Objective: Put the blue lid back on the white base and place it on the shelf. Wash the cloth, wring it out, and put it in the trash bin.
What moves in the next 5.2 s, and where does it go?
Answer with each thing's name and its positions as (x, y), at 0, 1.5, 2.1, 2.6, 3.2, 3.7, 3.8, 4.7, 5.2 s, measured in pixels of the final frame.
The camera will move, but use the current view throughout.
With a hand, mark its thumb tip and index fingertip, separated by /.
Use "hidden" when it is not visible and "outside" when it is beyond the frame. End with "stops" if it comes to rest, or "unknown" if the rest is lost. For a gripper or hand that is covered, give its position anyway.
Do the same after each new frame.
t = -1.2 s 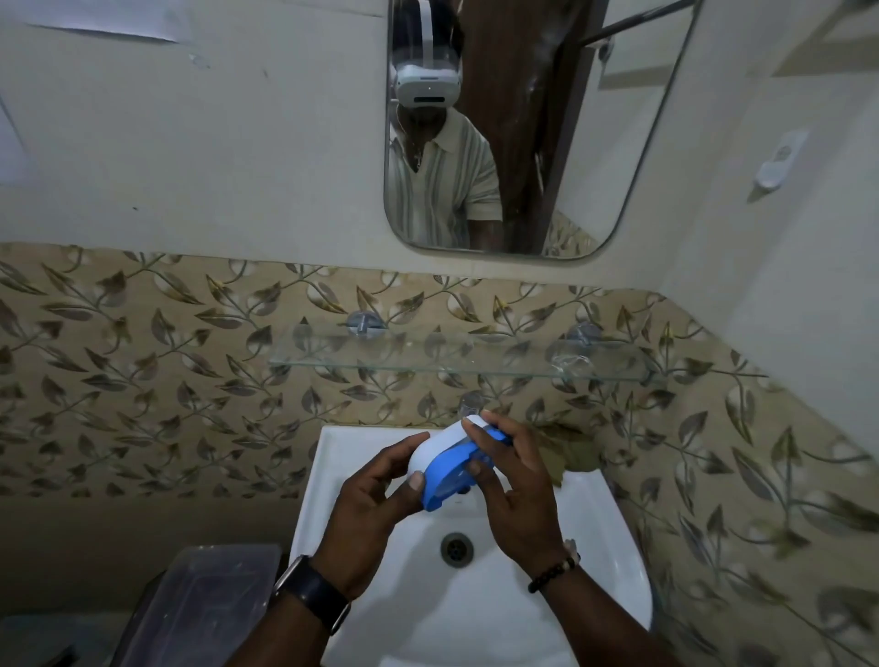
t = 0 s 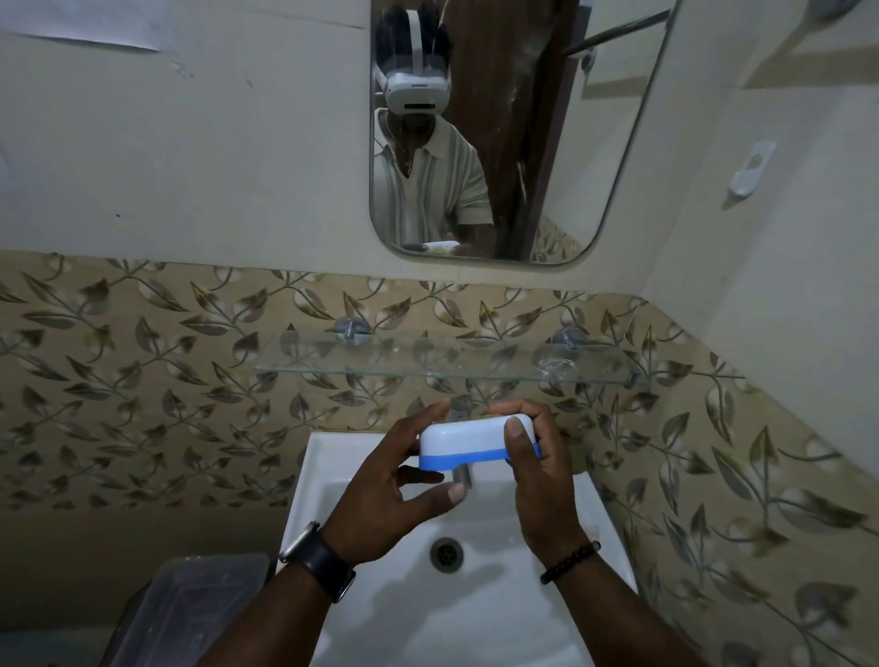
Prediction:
white and blue soap box: (478, 441) (465, 336) (460, 342) stops
olive green cloth: (574, 450) (574, 450) (574, 450) (574, 450) (563, 419) (567, 425) (575, 421) (310, 401) outside
left hand: (460, 481)/(444, 406) (459, 354)/(450, 313) (520, 373)/(521, 348) (567, 439)/(572, 431) (526, 459)/(521, 438) (538, 447)/(535, 452) (547, 441)/(543, 451) (356, 347)/(352, 331) (36, 458)/(31, 455)
right hand: (510, 421)/(494, 417) (477, 348)/(479, 316) (534, 355)/(542, 325) (588, 431)/(597, 408) (552, 453)/(564, 426) (556, 470)/(567, 441) (559, 468)/(560, 456) (409, 336)/(420, 333) (82, 432)/(106, 405)

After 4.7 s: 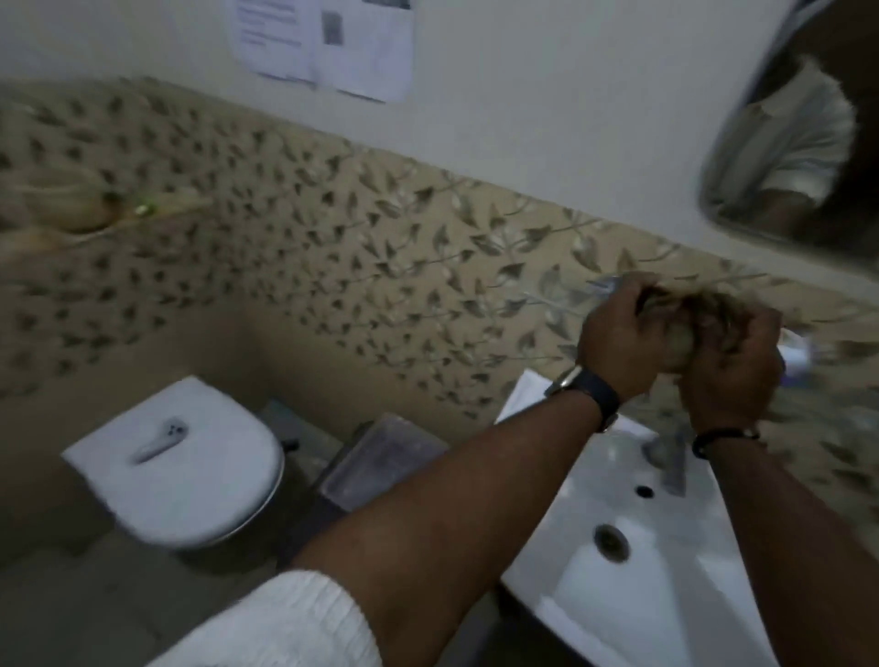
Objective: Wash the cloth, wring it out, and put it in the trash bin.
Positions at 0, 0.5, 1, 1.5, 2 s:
olive green cloth: (688, 325) (409, 314) (381, 414) (385, 440) (378, 442)
left hand: (656, 302)/(652, 285) (386, 299)/(381, 297) (368, 416)/(370, 409) (373, 452)/(371, 448) (383, 465)/(382, 449)
right hand: (714, 312)/(723, 313) (414, 293)/(429, 280) (387, 392)/(387, 383) (388, 421)/(385, 416) (378, 444)/(379, 446)

